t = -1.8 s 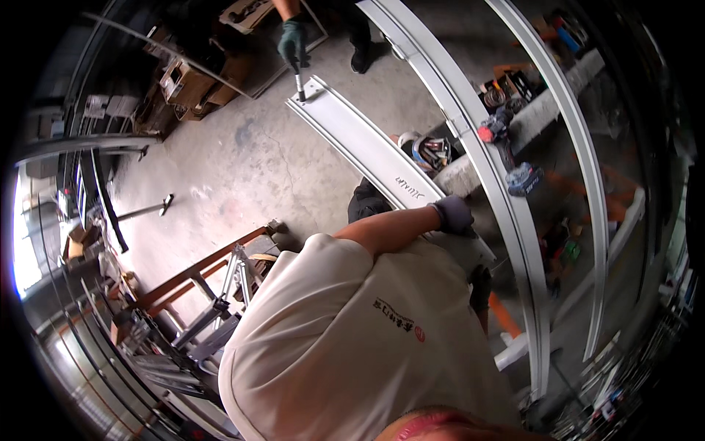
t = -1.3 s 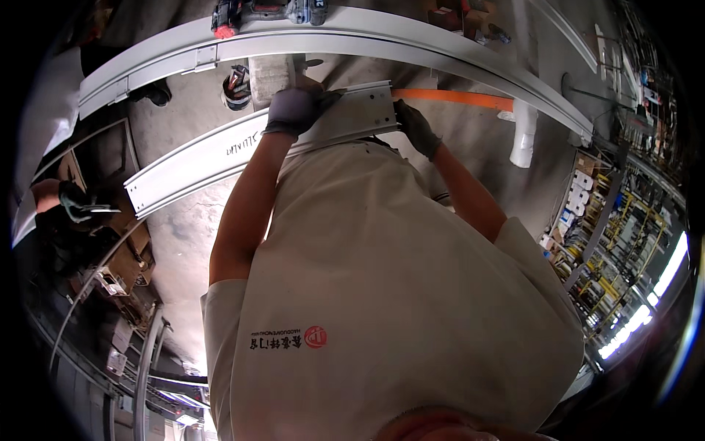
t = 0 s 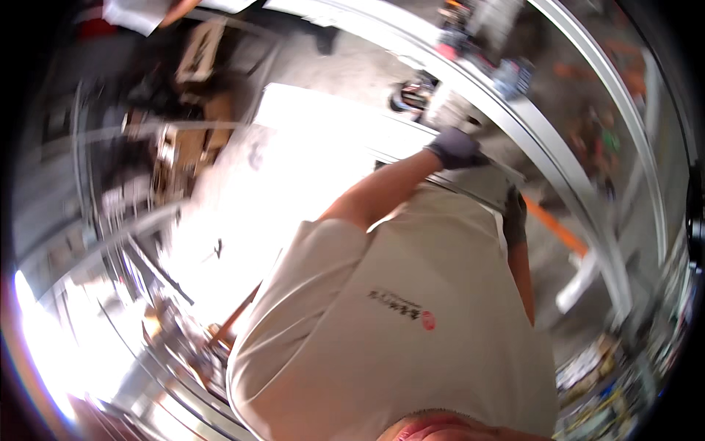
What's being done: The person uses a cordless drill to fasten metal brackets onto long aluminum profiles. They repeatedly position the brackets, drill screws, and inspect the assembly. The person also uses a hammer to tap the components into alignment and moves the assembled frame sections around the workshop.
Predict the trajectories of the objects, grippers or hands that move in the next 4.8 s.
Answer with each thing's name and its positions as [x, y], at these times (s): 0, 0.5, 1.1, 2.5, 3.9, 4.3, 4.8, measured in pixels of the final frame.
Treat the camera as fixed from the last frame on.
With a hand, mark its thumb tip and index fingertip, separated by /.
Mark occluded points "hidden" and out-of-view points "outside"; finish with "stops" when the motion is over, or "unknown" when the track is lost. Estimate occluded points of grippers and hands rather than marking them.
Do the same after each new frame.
short white aluminum profile with end brackets: [386, 141] [390, 133] [374, 108] [246, 59] [172, 99] [148, 120] [143, 75]
left hand: [482, 165]/[465, 154] [298, 125]/[274, 136] [219, 125]/[229, 109] [131, 95]/[110, 90] [168, 72]/[188, 52] [159, 85]/[176, 67] [161, 64]/[174, 51]
right hand: [513, 188]/[503, 183] [519, 193]/[515, 191] [514, 204]/[514, 200] [403, 219]/[416, 215] [138, 150]/[146, 109] [120, 156]/[133, 126] [127, 79]/[133, 72]

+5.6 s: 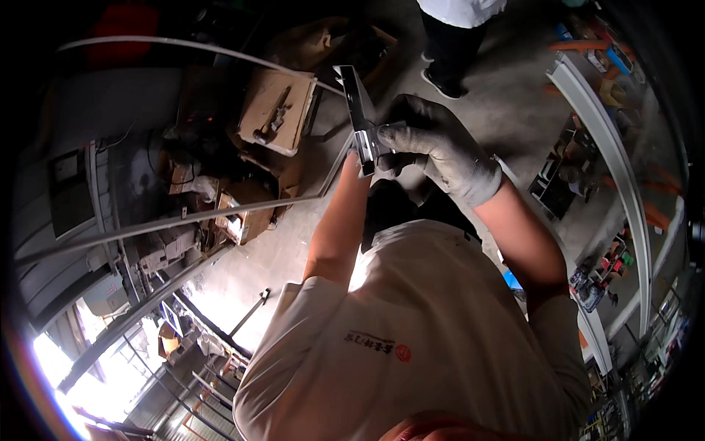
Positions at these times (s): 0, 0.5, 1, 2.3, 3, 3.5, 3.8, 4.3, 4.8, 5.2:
short white aluminum profile with end brackets: [358, 119] [380, 28] [419, 6] hidden hidden hidden hidden hidden hidden hidden
left hand: [379, 113]/[394, 107] [391, 31]/[401, 33] [379, 12]/[388, 13] outside unknown
right hand: [386, 128]/[385, 134] outside/[371, 6] [504, 12]/[495, 7] unknown

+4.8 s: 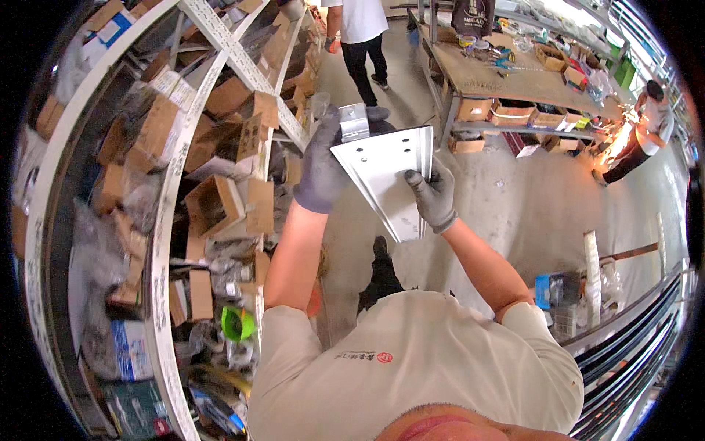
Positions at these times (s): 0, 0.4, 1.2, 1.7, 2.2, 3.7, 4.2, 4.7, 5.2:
short white aluminum profile with end brackets: [388, 179] [361, 65] [348, 13] [307, 22] [287, 19] [280, 18] [284, 23] [282, 9] [283, 1]
silver metal corner bracket: hidden hidden hidden hidden hidden hidden [274, 21] outside outside
left hand: [330, 110]/[379, 116] [349, 43]/[355, 38] [344, 5]/[343, 5] [304, 22]/[303, 24] [285, 20]/[282, 21] [278, 16]/[273, 21] [279, 23]/[273, 26] [282, 10]/[275, 11] [283, 1]/[278, 5]
right hand: [405, 171]/[406, 166] [375, 66]/[378, 68] [351, 19]/[353, 20] [336, 27]/[337, 28] [294, 24]/[293, 26] [264, 34]/[263, 33] [275, 18]/[274, 21] outside outside

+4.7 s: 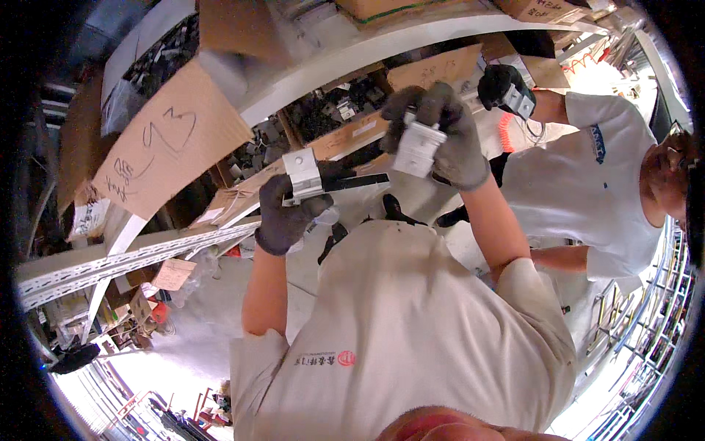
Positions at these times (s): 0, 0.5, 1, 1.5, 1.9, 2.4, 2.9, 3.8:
short white aluminum profile with end brackets: [344, 187] [348, 209] [356, 220] [360, 220] [355, 214] [300, 237] [274, 255] [329, 197]
silver metal corner bracket: [418, 148] [375, 176] [380, 195] [394, 193] [388, 185] [317, 146] [362, 141] [506, 138]
left hand: [326, 199]/[315, 173] [335, 221]/[321, 193] [349, 244]/[329, 197] [346, 242]/[329, 192] [351, 228]/[337, 188] [293, 250]/[282, 230] [268, 273]/[258, 257] [281, 203]/[275, 181]
right hand: [412, 135]/[420, 124] [368, 161]/[380, 161] [383, 189]/[386, 192] [400, 197]/[398, 184] [386, 173]/[394, 170] [308, 149]/[301, 132] [261, 106]/[260, 89] [506, 148]/[502, 156]

